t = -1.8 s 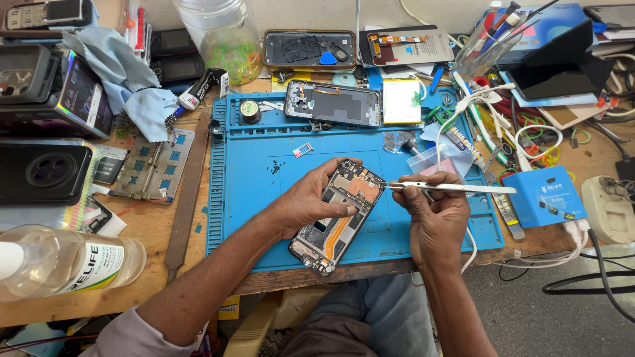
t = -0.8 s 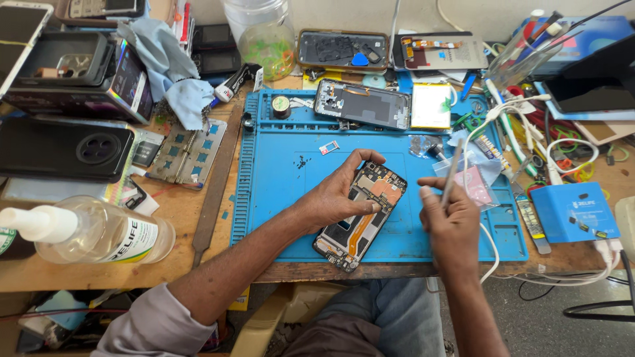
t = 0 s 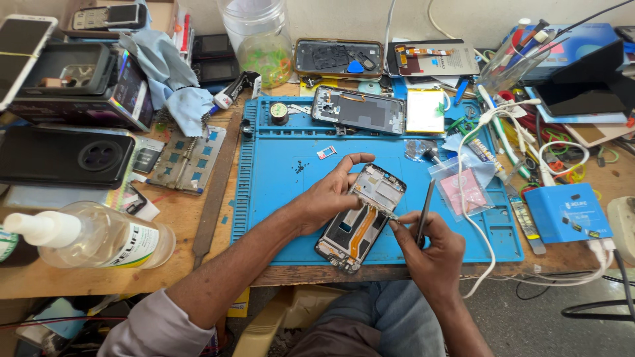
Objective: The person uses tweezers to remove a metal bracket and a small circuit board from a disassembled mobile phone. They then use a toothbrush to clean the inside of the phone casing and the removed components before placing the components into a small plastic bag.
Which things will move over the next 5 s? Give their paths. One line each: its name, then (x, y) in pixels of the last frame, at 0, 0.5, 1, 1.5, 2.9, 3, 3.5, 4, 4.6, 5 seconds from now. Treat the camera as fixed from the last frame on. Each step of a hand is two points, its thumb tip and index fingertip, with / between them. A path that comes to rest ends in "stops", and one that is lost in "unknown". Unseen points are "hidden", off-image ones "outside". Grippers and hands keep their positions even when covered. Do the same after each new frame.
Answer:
metal tweezers: (426, 210) (413, 243) (523, 223) (519, 230) (448, 244) (448, 243) (488, 261) (458, 246) (440, 232) (480, 267)
open phone frame with orange flex cable: (361, 218) (388, 222) (384, 220) (379, 219) (373, 218) (373, 218) (373, 218) (373, 215) (369, 221) (359, 230)
small circuit board with copper shield: (373, 203) (407, 217) (404, 224) (411, 235) (397, 226) (397, 226) (382, 206) (344, 231) (339, 237) (328, 239)
left hand: (364, 206)/(372, 160) (391, 213)/(396, 167) (382, 211)/(400, 165) (377, 198)/(396, 169) (385, 210)/(394, 200) (387, 209)/(395, 197) (388, 203)/(388, 195) (335, 230)/(346, 225) (351, 260)/(355, 203) (345, 270)/(361, 209)
right hand: (394, 225)/(401, 224) (406, 248)/(416, 243) (539, 216)/(505, 223) (492, 217)/(484, 203) (414, 229)/(420, 224) (416, 231)/(425, 225) (470, 222)/(455, 200) (426, 228)/(434, 212) (421, 225)/(429, 218) (451, 247)/(443, 230)

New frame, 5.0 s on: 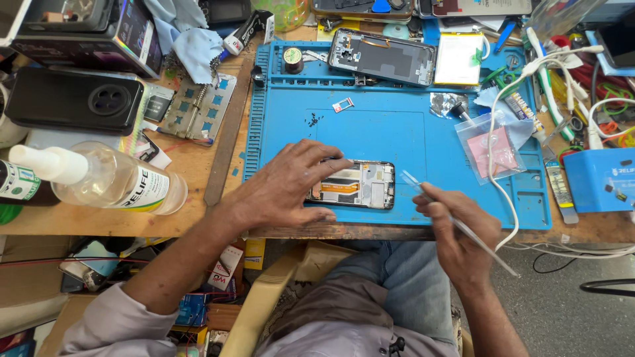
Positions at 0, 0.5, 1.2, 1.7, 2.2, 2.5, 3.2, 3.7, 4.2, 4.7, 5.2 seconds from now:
metal tweezers: (459, 224) (413, 214) (397, 222) (384, 225) (384, 226) (383, 223) (395, 226) (398, 227) (392, 226) (394, 224) (404, 227)
left hand: (326, 220)/(346, 162) (340, 210)/(346, 162) (337, 205)/(341, 161) (339, 208)/(343, 162) (339, 208)/(343, 163) (338, 209)/(344, 165) stops
right hand: (433, 203)/(428, 187) (387, 197)/(385, 178) (375, 200)/(374, 182) (370, 205)/(369, 185) (369, 203)/(370, 185) (370, 203)/(371, 184) (376, 201)/(377, 186) (377, 201)/(378, 187) (374, 201)/(374, 186) (374, 200)/(376, 183) (383, 200)/(386, 184)

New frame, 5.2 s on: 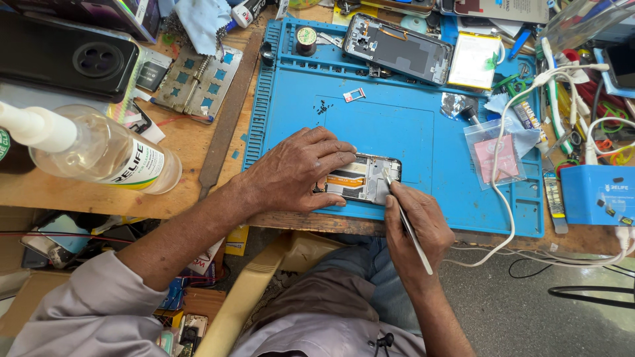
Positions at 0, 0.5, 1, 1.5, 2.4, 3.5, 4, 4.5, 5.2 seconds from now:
metal tweezers: (409, 227) (406, 221) (409, 228) (404, 227) (449, 226) (414, 212) stops
left hand: (340, 207)/(353, 158) (341, 207)/(354, 157) (373, 165)/(373, 161) (377, 154)/(376, 150) (360, 187)/(362, 147) (348, 205)/(357, 152) stops
right hand: (390, 198)/(396, 182) (387, 197)/(395, 179) (389, 217)/(400, 194) (379, 218)/(396, 197) (433, 216)/(432, 183) (395, 195)/(396, 180) stops

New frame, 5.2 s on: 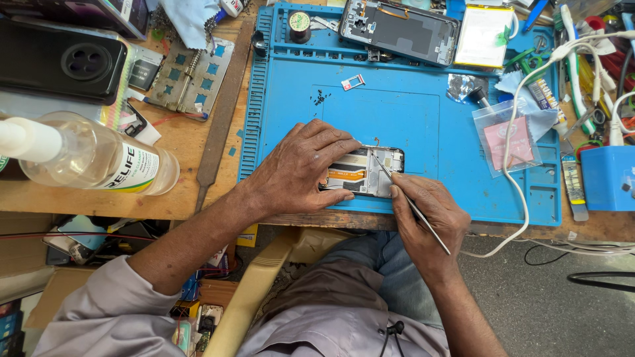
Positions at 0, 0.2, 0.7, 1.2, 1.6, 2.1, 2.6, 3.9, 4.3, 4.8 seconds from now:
metal tweezers: (413, 206) (411, 205) (414, 205) (411, 206) (407, 210) (413, 209) (421, 261) (432, 197) (468, 191) (425, 183)
small circuit board with copper shield: hidden hidden hidden hidden hidden hidden (311, 155) (314, 173) (315, 173) (324, 182)
left hand: (349, 201)/(355, 146) (349, 200)/(356, 145) (349, 200)/(355, 146) (348, 200)/(354, 146) (350, 200)/(355, 146) (351, 202)/(356, 145) (351, 211)/(342, 208) (328, 201)/(333, 136) (330, 200)/(337, 132) (332, 202)/(351, 153)
right hand: (394, 189)/(396, 174) (394, 188)/(396, 173) (395, 189)/(398, 174) (393, 190)/(396, 175) (390, 193)/(391, 176) (397, 192)/(399, 177) (398, 253)/(398, 237) (409, 180)/(407, 169) (451, 174)/(452, 150) (395, 172)/(399, 164)

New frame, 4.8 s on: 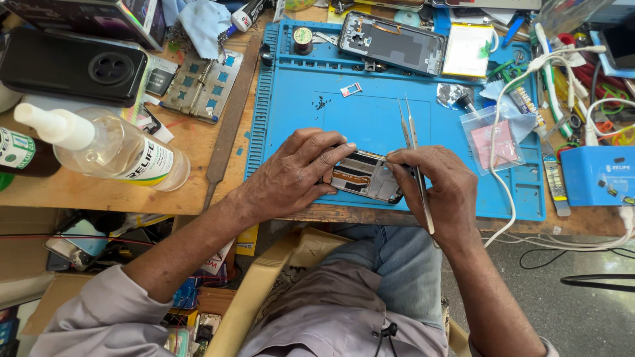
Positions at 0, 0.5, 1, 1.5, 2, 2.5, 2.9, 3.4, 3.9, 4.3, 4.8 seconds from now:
metal tweezers: (419, 174) (419, 158) (411, 149) (403, 148) (412, 151) (395, 144) (421, 98) (550, 106) (586, 104) (494, 193) (432, 193)
small circuit board with copper shield: (326, 176) hidden hidden hidden hidden hidden hidden hidden (322, 168) (318, 160) (325, 155)
left hand: (333, 195)/(351, 147) (335, 196)/(354, 147) (334, 197)/(354, 148) (333, 197)/(353, 149) (333, 198)/(354, 149) (334, 195)/(353, 147) (334, 194)/(353, 147) (333, 196)/(351, 159) (330, 192)/(345, 133) (312, 192)/(326, 137) (317, 182)/(337, 139)
right hand: (391, 165)/(395, 157) (392, 156)/(395, 144) (389, 153)/(386, 138) (388, 157)/(383, 141) (394, 156)/(392, 147) (394, 171)/(383, 148) (407, 130)/(399, 123) (518, 105)/(531, 106) (568, 125)/(568, 115) (470, 171)/(481, 166) (404, 193)/(412, 178)

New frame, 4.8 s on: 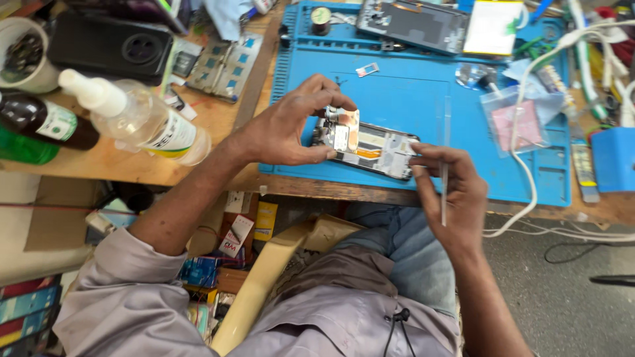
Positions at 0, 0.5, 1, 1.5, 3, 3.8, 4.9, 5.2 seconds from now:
metal tweezers: (446, 169) (522, 191) (473, 204) (433, 201) (447, 175) (447, 178) stops
small circuit board with copper shield: (337, 129) (369, 126) (365, 132) stops
left hand: (329, 156)/(349, 112) (375, 130)/(374, 117) (374, 141)/(384, 124) (370, 140)/(378, 128) (367, 144)/(383, 133) (372, 140)/(383, 126) stops
right hand: (417, 168)/(426, 153) (512, 172)/(508, 156) (456, 195)/(459, 175) (408, 190)/(418, 170) (432, 166)/(424, 157) (425, 167)/(420, 155) stops

